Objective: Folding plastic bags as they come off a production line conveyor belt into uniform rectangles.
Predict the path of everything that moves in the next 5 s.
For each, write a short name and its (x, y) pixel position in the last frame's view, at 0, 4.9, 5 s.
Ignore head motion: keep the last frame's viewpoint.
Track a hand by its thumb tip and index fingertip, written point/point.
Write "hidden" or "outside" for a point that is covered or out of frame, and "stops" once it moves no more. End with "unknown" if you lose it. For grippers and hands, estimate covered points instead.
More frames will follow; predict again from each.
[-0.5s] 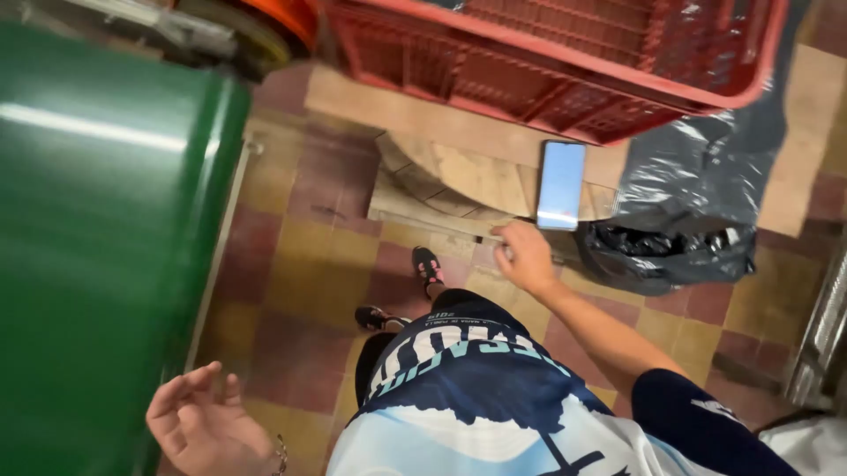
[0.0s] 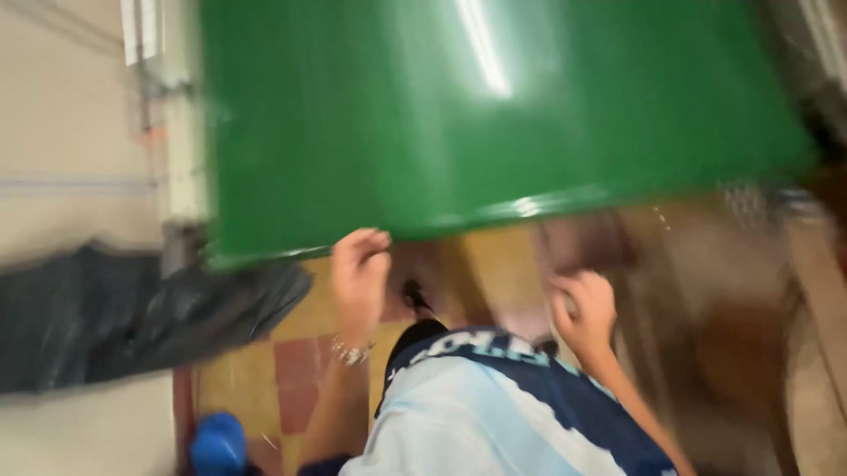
left hand: (381, 255)/(371, 235) (401, 201)/(386, 190) (403, 196)/(388, 185)
right hand: (555, 290)/(551, 282) (542, 180)/(551, 174) (523, 181)/(534, 153)

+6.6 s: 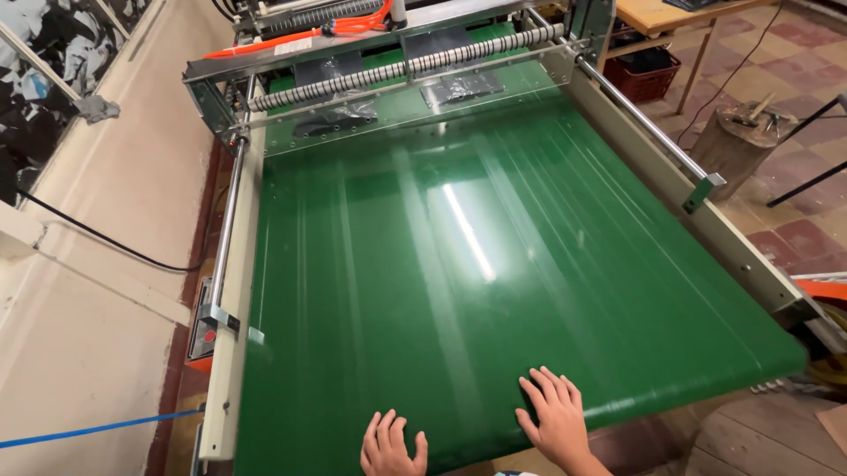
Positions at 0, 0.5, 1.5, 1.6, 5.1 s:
left hand: (418, 430)/(403, 421) (417, 431)/(403, 421) (416, 432)/(401, 422) (415, 432)/(400, 422) outside
right hand: (518, 408)/(522, 381) (518, 409)/(522, 381) (516, 407)/(519, 380) (516, 407)/(520, 380) outside

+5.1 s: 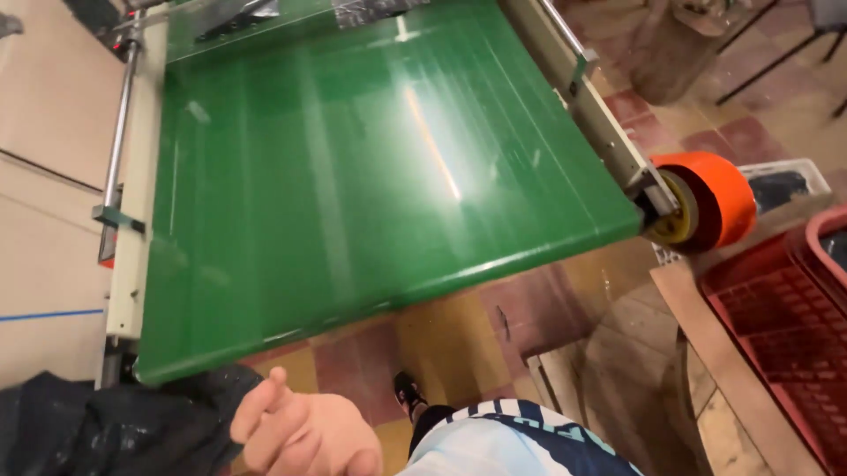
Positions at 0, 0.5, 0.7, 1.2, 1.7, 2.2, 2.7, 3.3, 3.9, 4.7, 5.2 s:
left hand: (351, 473)/(316, 435) (387, 403)/(352, 373) (388, 381)/(362, 352) (327, 322)/(315, 305) (232, 307)/(222, 302) (262, 299)/(255, 296) (264, 291)/(258, 291) (263, 293)/(258, 292) (263, 294)/(259, 294) (260, 296)/(255, 294) (261, 278)/(253, 274)

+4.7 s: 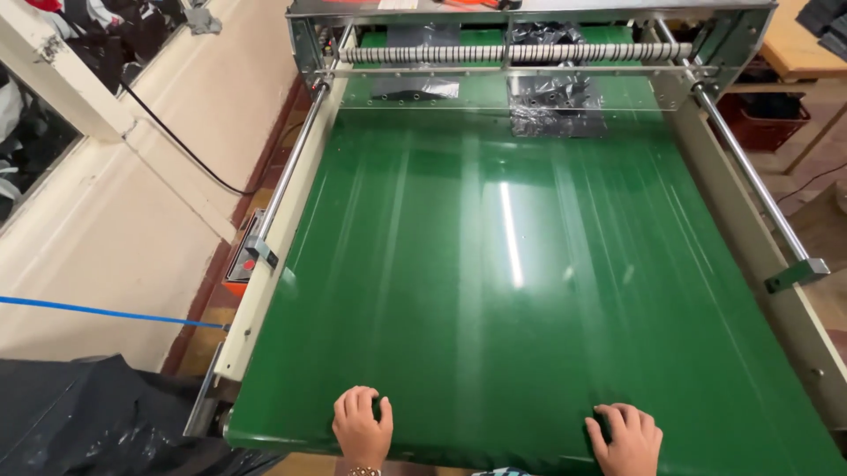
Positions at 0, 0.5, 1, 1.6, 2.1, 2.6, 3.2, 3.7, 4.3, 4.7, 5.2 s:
crinkled glossy black plastic bag stack: (553, 93) (553, 93) (553, 93) (553, 93) (553, 93) (618, 305) (623, 289) (602, 290) (615, 293) (624, 309) (628, 320)
left hand: (381, 400)/(377, 397) (398, 391)/(391, 382) (444, 403)/(440, 394) (495, 410)/(491, 400) (581, 364)/(577, 349) (605, 324)/(605, 316) (650, 377)/(643, 375) (588, 211)/(588, 204) (615, 310)/(615, 314) (636, 334)/(633, 323) (660, 420)/(656, 406)
right hand: (589, 419)/(600, 410) (597, 430)/(606, 416) (600, 439)/(607, 429) (618, 450)/(624, 440) (656, 446)/(663, 438) (677, 394)/(682, 386) (660, 393)/(673, 379) (666, 396)/(676, 375) (667, 408)/(688, 364) (677, 391)/(686, 361) (674, 415)/(675, 403)

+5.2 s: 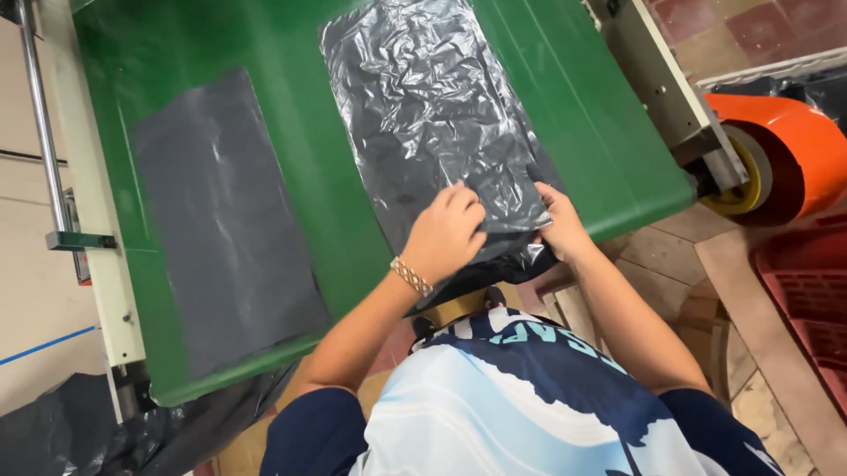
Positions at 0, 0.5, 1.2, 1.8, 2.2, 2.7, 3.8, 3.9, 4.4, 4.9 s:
crinkled glossy black plastic bag stack: (439, 139) (450, 147) (443, 146) (453, 157) (441, 161) (436, 173) (486, 163) (490, 163) (466, 161) (440, 126)
left hand: (484, 229)/(476, 218) (444, 192)/(443, 182) (501, 245)/(483, 203) (425, 150)/(415, 156) (427, 161)/(425, 157) (477, 204)/(480, 192) (550, 316)/(545, 280) (567, 330)/(548, 281) (510, 230)/(538, 198) (421, 64)/(427, 74)
right hand: (519, 209)/(517, 197) (535, 224)/(553, 214) (524, 195)/(524, 189) (529, 252)/(530, 238) (520, 248)/(511, 245) (495, 289)/(500, 287) (565, 269)/(561, 266) (568, 272)/(558, 268) (533, 273)/(551, 272) (446, 254)/(454, 230)

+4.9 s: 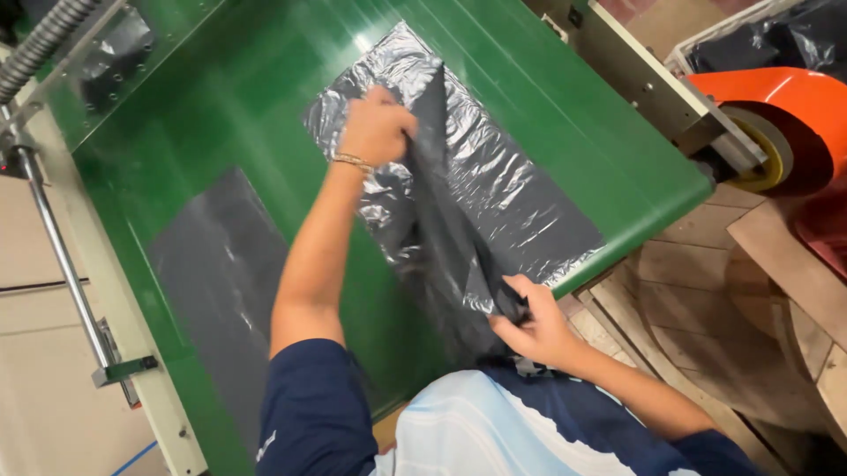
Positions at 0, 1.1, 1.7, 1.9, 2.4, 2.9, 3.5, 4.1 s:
crinkled glossy black plastic bag stack: (450, 192) (441, 177) (432, 186) (424, 183) (372, 124) (388, 115) (384, 100) (403, 136)
left hand: (412, 126)/(420, 135) (346, 86)/(329, 78) (451, 201)/(420, 164) (446, 205)/(432, 178) (339, 151)/(351, 174) (338, 138)/(309, 132) (365, 113)/(388, 116) (355, 150)/(327, 143)
right hand: (490, 315)/(492, 290) (570, 245)/(589, 232) (556, 237)/(581, 228) (517, 206)/(534, 162) (382, 22)/(394, 30) (414, 71)/(435, 28) (389, 44)/(391, 28) (444, 86)/(423, 91)

